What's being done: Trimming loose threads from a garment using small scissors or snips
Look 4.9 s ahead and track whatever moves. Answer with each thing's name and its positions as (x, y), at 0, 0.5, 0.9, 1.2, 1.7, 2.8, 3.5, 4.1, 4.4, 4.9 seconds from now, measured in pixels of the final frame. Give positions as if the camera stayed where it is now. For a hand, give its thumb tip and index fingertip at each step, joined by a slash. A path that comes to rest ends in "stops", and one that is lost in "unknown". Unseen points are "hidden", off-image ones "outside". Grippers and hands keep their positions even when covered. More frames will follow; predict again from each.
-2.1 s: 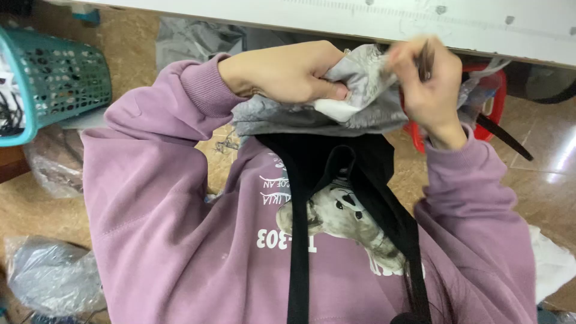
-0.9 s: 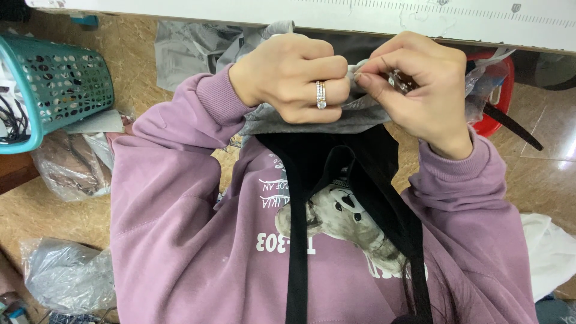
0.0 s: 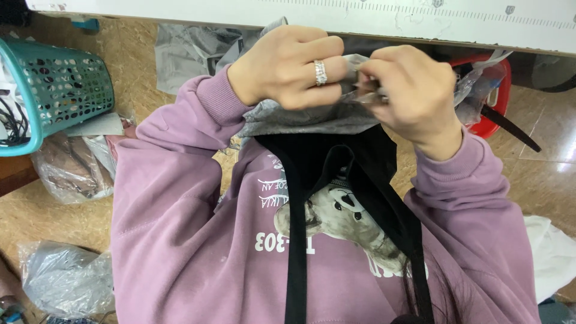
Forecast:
grey patterned garment: (333, 112) (313, 107) (327, 96) (317, 88) (320, 89) (316, 90) (317, 93) (314, 94) (315, 95) (313, 105)
small metal thread snips: (376, 95) (380, 92) (482, 39) (490, 4) (366, 77) (362, 84) (384, 78) (382, 82) (385, 79) (351, 111)
left hand: (340, 76)/(311, 88) (337, 60)/(321, 64) (315, 29)/(339, 30) (326, 49)/(332, 58) (328, 39)/(306, 70) (329, 42)/(315, 74) (333, 47)/(311, 78) (329, 49)/(299, 73) (332, 50)/(305, 73) (336, 92)/(305, 84)
right hand: (367, 68)/(366, 66) (356, 93)/(362, 98) (445, 27)/(435, 37) (489, 1)/(490, 7) (356, 80)/(351, 48) (344, 85)/(345, 39) (343, 80)/(352, 53) (332, 91)/(354, 50) (360, 55)/(366, 65) (340, 107)/(340, 110)

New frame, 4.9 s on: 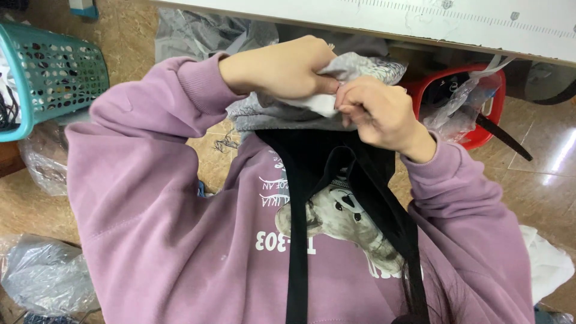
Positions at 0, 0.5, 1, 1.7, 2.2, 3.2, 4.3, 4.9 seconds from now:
grey patterned garment: (320, 103) (335, 97) (339, 99) (344, 100) (331, 103) (329, 104) (326, 89) (325, 91)
small metal thread snips: (358, 110) (514, 14) (372, 89) (397, 71) (391, 78) (384, 78) (393, 97) (388, 117)
left hand: (342, 92)/(312, 83) (339, 57)/(332, 51) (337, 81)/(307, 89) (338, 80)/(311, 90) (342, 67)/(317, 70) (349, 67)/(322, 67) (337, 30)/(346, 29) (349, 49)/(308, 73)
right hand: (348, 105)/(346, 109) outside (355, 85)/(351, 37) (355, 74)/(361, 42) (373, 60)/(380, 67) (370, 61)/(370, 62) (368, 79)/(370, 79) (364, 84)/(360, 80)

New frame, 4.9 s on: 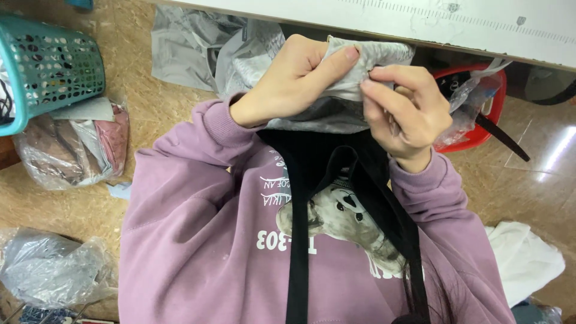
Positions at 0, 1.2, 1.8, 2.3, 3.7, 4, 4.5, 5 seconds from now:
grey patterned garment: (328, 95) (333, 97) (331, 100) (341, 101) (351, 107) (346, 103) (344, 103) (340, 102)
small metal thread snips: (392, 121) hidden hidden hidden (425, 64) (429, 73) (436, 72) (411, 76)
left hand: (354, 52)/(311, 76) (354, 53)/(314, 82) (361, 72)/(333, 74) (358, 43)/(353, 49) (360, 67)/(331, 80) (364, 70)/(333, 75) (366, 59)/(339, 69) (362, 46)/(337, 61)
right hand: (368, 88)/(365, 84) (365, 82)/(370, 70) (375, 80)/(375, 80) unknown

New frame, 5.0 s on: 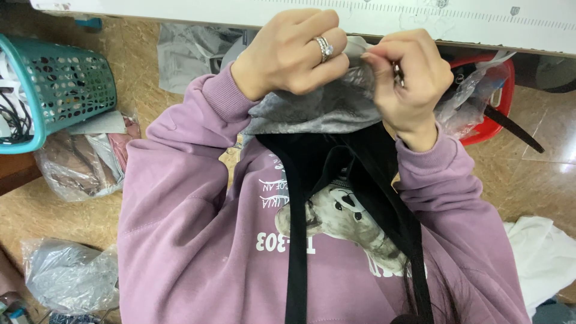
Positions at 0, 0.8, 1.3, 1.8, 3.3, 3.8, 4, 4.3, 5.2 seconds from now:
grey patterned garment: (328, 103) (343, 105) (323, 87) (322, 89) (323, 93) (329, 92) (325, 94) (324, 101) (328, 115)
small metal thread snips: (398, 74) (426, 46) (443, 29) (365, 83) (382, 94) (434, 59) (405, 68) (393, 98) (404, 74)
left hand: (345, 48)/(323, 64) (353, 62)/(333, 63) (340, 49)/(349, 53) (345, 32)/(333, 74) (352, 37)/(310, 74) (345, 37)/(315, 69) (353, 46)/(334, 68) (356, 80)/(348, 88) (352, 78)/(330, 84)
right hand: (371, 52)/(374, 52) (388, 74)/(377, 70) (419, 31)/outside (360, 84)/(359, 48) (355, 66)/(359, 66) (394, 57)/(395, 37) (360, 61)/(369, 73) (363, 92)/(366, 98) (365, 55)/(365, 57)

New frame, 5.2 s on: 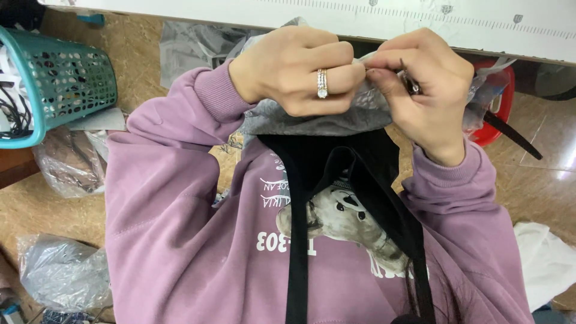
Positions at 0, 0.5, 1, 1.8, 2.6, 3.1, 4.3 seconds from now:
grey patterned garment: (333, 119) (339, 116) (331, 113) (327, 109) (327, 105) (326, 103) (333, 87)
small metal thread snips: (409, 79) (409, 68) (411, 74) (387, 84) (402, 75) (394, 75) (474, 24)
left hand: (358, 82)/(336, 87) (361, 74)/(332, 86) (364, 68)/(330, 80) (357, 65)/(353, 58) (359, 53)/(344, 56) (367, 46)/(340, 55) (349, 40)/(328, 64)
right hand: (371, 60)/(371, 61) (368, 61)/(376, 69) (365, 61)/(372, 65) (375, 57)/(373, 63) (375, 52)/(379, 57) (389, 63)/(384, 63) (446, 15)/(455, 13)

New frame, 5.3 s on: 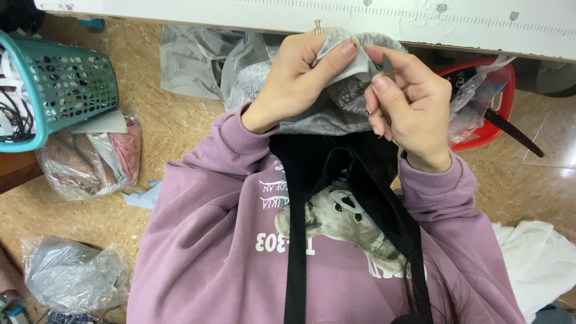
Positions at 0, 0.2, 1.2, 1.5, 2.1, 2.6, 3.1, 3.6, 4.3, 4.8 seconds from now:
grey patterned garment: (328, 92) (328, 92) (335, 94) (350, 102) (354, 105) (351, 105) (346, 104) (338, 105) (327, 97) (327, 93)
small metal thread snips: (387, 76) (399, 72) (410, 46) (413, 39) (396, 65) (399, 58) (403, 77) (397, 75) (518, 37) (520, 13)
left hand: (351, 47)/(344, 69) (351, 44)/(329, 70) (360, 68)/(342, 73) (361, 95)/(355, 73) (348, 97)/(334, 86) (345, 92)/(321, 91) (341, 84)/(315, 88) (336, 76)/(310, 81) (346, 31)/(349, 31) (347, 72)/(342, 81)
right hand: (378, 74)/(369, 49) (380, 75)/(371, 48) (391, 59)/(391, 66) (386, 33)/(393, 44) (361, 63)/(367, 66) (365, 61)/(366, 66) (371, 61)/(366, 61) (377, 69)/(378, 70) (467, 20)/(465, 35) (491, 2)/outside

